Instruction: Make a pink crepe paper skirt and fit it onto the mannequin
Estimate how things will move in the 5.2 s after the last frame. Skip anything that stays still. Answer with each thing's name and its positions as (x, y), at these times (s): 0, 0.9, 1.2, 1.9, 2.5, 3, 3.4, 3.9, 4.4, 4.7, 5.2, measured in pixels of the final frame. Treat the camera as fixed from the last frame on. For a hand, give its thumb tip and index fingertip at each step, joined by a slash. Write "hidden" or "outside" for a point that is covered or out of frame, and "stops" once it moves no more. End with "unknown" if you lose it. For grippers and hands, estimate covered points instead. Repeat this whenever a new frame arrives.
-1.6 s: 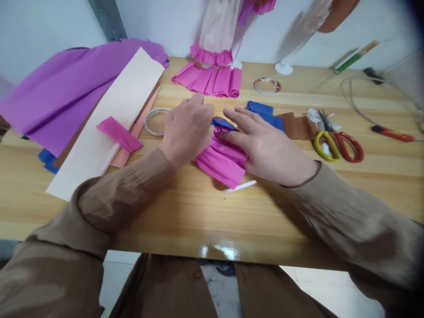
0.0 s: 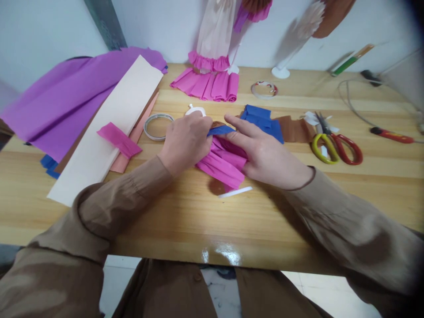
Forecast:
small white mannequin with brown and blue paper tiers: (219, 131) (219, 133) (220, 135) (220, 135) (222, 134) (220, 132) (219, 132) (220, 132) (219, 132) (232, 139) (224, 137)
pink pleated crepe paper skirt: (224, 163) (224, 164) (225, 165) (224, 164) (224, 165) (223, 165) (223, 165) (224, 165) (225, 163) (237, 157) (234, 159)
left hand: (210, 131)/(207, 134) (210, 134)/(208, 134) (209, 132)/(211, 134) (210, 134)/(210, 134) (210, 137)/(208, 136) (210, 134)/(209, 134) (207, 131)/(209, 135) (208, 133)/(209, 133) (213, 135)/(210, 137) (239, 152)/(227, 143) (211, 144)/(211, 153)
right hand: (226, 155)/(211, 137) (228, 157)/(213, 140) (222, 157)/(212, 145) (231, 160)/(218, 152) (225, 157)/(216, 144) (220, 157)/(215, 142) (222, 159)/(214, 142) (221, 158)/(211, 140) (227, 156)/(217, 137) (233, 147)/(222, 142) (260, 205)/(241, 195)

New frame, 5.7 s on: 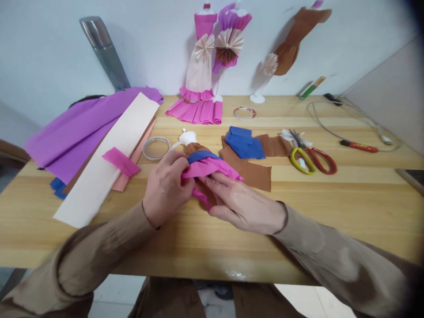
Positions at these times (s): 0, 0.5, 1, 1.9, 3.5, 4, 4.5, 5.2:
small white mannequin with brown and blue paper tiers: (200, 156) (197, 155) (198, 156) (196, 157) (199, 147) (199, 147) (198, 154) (195, 157)
left hand: (185, 174)/(189, 177) (188, 176)/(188, 170) (191, 178)/(188, 180) (191, 186)/(190, 169) (202, 158)/(202, 162) (205, 156)/(205, 167) (186, 160)/(187, 162) (185, 174)/(181, 177)
right hand: (205, 211)/(196, 181) (196, 207)/(199, 200) (199, 187)/(200, 188) (207, 193)/(205, 202) unknown

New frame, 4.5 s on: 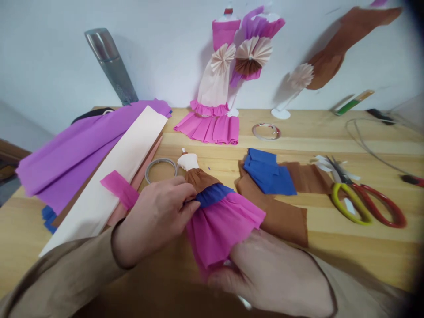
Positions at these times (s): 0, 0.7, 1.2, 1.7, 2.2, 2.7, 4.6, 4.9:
pink pleated crepe paper skirt: (224, 225) (227, 218) (223, 215) (227, 212) (228, 211) (228, 211) hidden (228, 210)
left hand: (194, 200)/(195, 202) (193, 213)/(188, 216) (186, 200)/(185, 211) (192, 204)/(186, 212) (186, 204)/(180, 219) (190, 206)/(184, 216) (197, 207)/(184, 216) (193, 205)/(183, 222)
right hand: (202, 271)/(209, 261) (214, 235)/(227, 257) (209, 216)/(203, 216) (207, 214)/(202, 207) (213, 212)/(208, 202) (210, 211)/(205, 202) unknown

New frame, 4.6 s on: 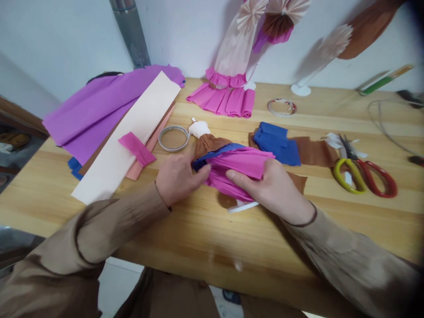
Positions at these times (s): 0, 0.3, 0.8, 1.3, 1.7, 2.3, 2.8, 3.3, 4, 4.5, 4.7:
small white mannequin with brown and blue paper tiers: (217, 151) (217, 150) (217, 147) (238, 135) (242, 145) (244, 140) (247, 136) (249, 134) (243, 138) (240, 141) (240, 142)
pink pleated crepe paper skirt: hidden (236, 168) (239, 165) (258, 161) (264, 166) (263, 166) (257, 165) (255, 159) (261, 163) (261, 167) (263, 167)
left hand: (207, 166)/(194, 173) (203, 165)/(193, 177) (198, 160)/(195, 167) (225, 131)/(221, 135) (235, 143)/(231, 147) (241, 136)/(238, 142) (244, 134)/(243, 139) (249, 134)/(248, 141) (231, 142)/(251, 136) (228, 141)/(248, 138) (228, 141)/(247, 138)

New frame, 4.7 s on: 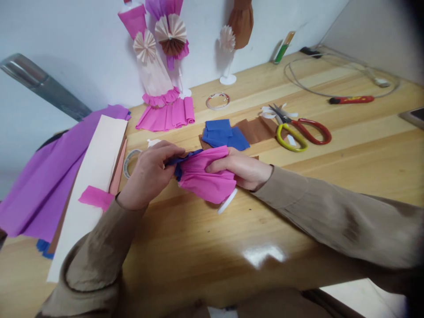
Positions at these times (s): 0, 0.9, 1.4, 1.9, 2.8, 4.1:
small white mannequin with brown and blue paper tiers: (180, 161) (172, 165) (173, 159) (173, 160) (175, 153) (176, 149)
pink pleated crepe paper skirt: (207, 176) (201, 179) (199, 175) (196, 170) (193, 172) (191, 170)
left hand: (172, 163)/(187, 153) (167, 171)/(168, 158) (166, 166)/(174, 160) (166, 163)/(173, 164) (163, 158)/(165, 160) (164, 156)/(163, 157)
right hand: (207, 173)/(196, 162) (197, 169)/(192, 161) (196, 161)/(191, 157) (189, 162)/(190, 163) (180, 164)/(180, 157) (180, 167)/(180, 157)

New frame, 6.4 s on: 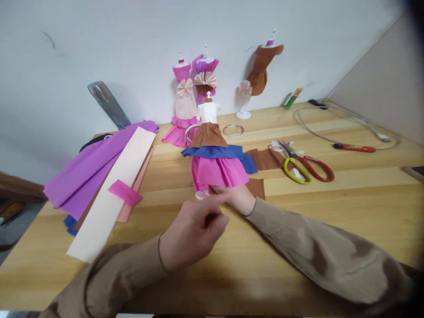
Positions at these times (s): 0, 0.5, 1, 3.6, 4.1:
small white mannequin with brown and blue paper tiers: hidden hidden (202, 175) (204, 203) (206, 203)
pink pleated crepe paper skirt: hidden hidden (227, 194) (223, 223) (223, 223)
thin white tape roll: hidden hidden (182, 165) (172, 162) (174, 167)
left hand: (226, 220)/(239, 203) (228, 257)/(245, 252) (161, 193)/(168, 183) (172, 171)/(170, 175) (176, 176)/(174, 180)

